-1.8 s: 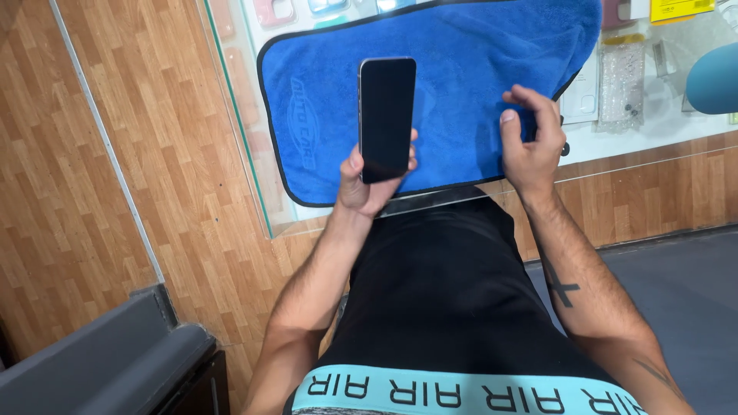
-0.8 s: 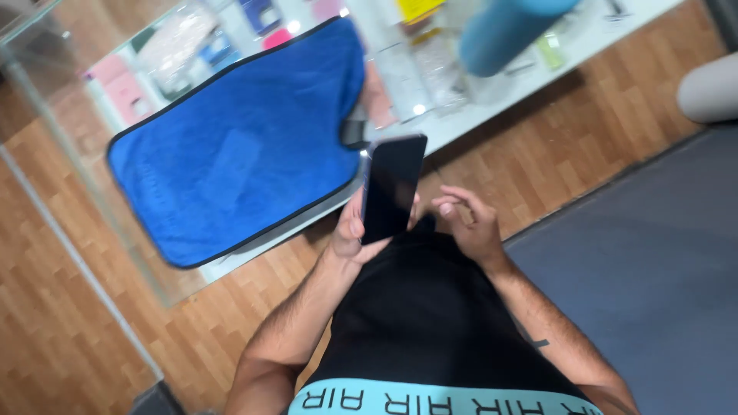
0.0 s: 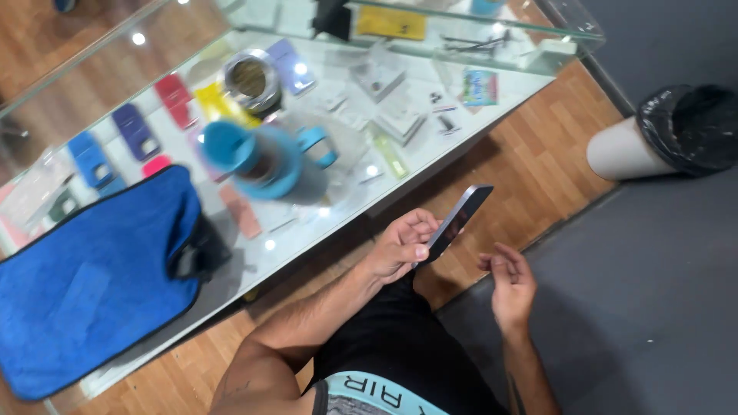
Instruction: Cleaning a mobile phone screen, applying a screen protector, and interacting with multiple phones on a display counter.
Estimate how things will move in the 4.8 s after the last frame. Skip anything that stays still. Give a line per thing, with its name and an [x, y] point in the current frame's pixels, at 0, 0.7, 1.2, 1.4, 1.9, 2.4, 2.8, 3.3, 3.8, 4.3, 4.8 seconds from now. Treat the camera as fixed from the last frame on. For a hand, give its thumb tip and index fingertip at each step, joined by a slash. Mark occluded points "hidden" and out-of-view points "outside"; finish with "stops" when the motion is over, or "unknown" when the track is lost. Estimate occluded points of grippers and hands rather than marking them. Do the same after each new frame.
lavender iPhone with dark screen: [454, 225] outside outside outside outside outside outside outside outside outside outside
left hand: [433, 250]/[441, 223] [698, 34]/[690, 25] outside outside outside outside outside outside outside outside outside
right hand: [501, 256]/[502, 242] [715, 100]/[708, 94] outside outside outside outside outside outside outside outside outside

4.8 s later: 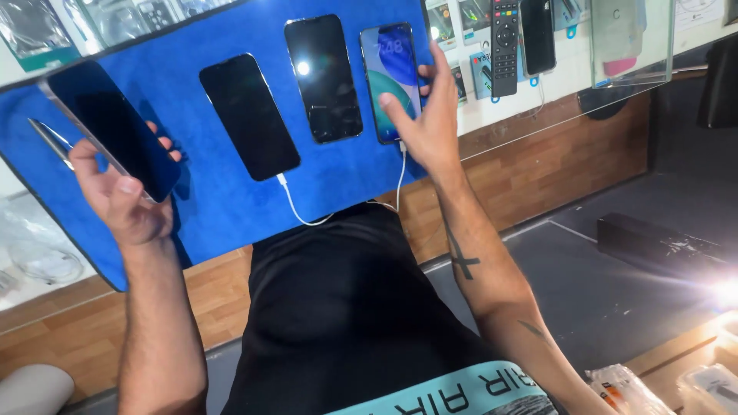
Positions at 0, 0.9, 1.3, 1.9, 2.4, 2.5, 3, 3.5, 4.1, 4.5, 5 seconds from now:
left hand: [133, 177]/[101, 137] [131, 167]/[100, 117] stops
right hand: [393, 100]/[438, 48] [420, 103]/[422, 80] [388, 142]/[405, 100] [379, 159]/[388, 108] [408, 134]/[417, 110] [405, 137]/[415, 112] [384, 150]/[401, 111] [367, 160]/[373, 108] [393, 130]/[412, 99] [379, 148]/[396, 106] [386, 157]/[399, 123]

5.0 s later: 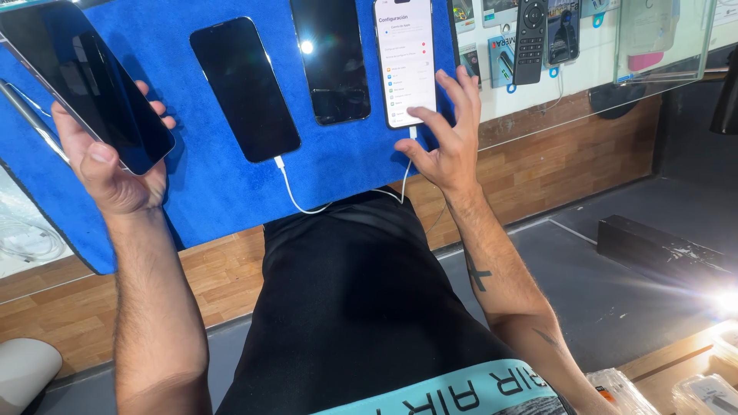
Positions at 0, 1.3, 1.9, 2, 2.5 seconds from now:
lavender iPhone with dark screen: [90, 85] [112, 88] [119, 90] [119, 99] [120, 109]
left hand: [113, 142]/[87, 86] [132, 112]/[138, 66] [103, 85]/[147, 72] [121, 118]/[126, 81] [130, 152]/[110, 103]
right hand: [399, 145]/[415, 109] [411, 126]/[447, 76] [414, 121]/[448, 75] stops

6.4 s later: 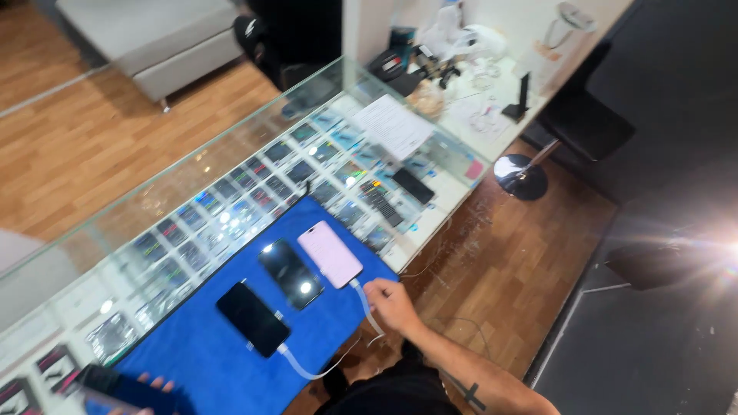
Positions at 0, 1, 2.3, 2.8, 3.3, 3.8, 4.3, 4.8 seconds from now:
lavender iPhone with dark screen: [129, 392] [163, 362] hidden hidden hidden [177, 378] [182, 340] [164, 348]
left hand: [157, 397]/[147, 379] [169, 385]/[148, 374] unknown
right hand: [373, 285]/[379, 303] [366, 268]/[366, 291] [425, 307]/[421, 318] [479, 298]/[480, 317] [452, 313]/[456, 330] [404, 272]/[404, 285] [341, 268]/[344, 254] [327, 293]/[319, 270]

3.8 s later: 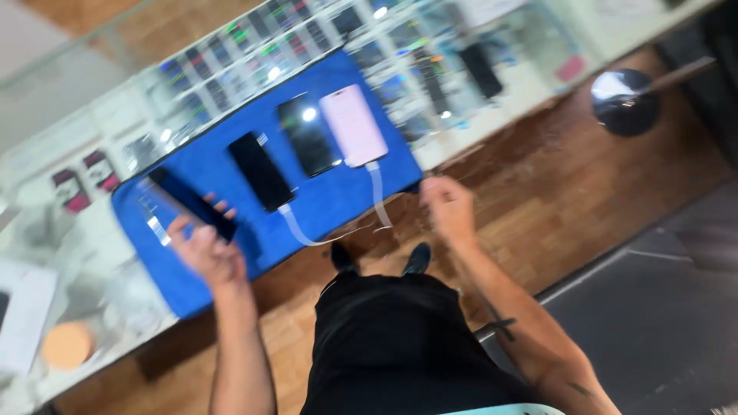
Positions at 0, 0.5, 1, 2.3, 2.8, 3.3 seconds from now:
lavender iPhone with dark screen: [188, 205] [197, 172] [180, 175] [189, 172] hidden hidden
left hand: [220, 216]/[199, 212] [206, 194]/[185, 186] [191, 197]/[179, 186] [200, 208]/[184, 192] unknown
right hand: [441, 174]/[436, 188] [370, 148]/[378, 132] [348, 171]/[347, 143] [378, 134]/[383, 119] [381, 138]/[388, 125] [384, 141]/[392, 128]

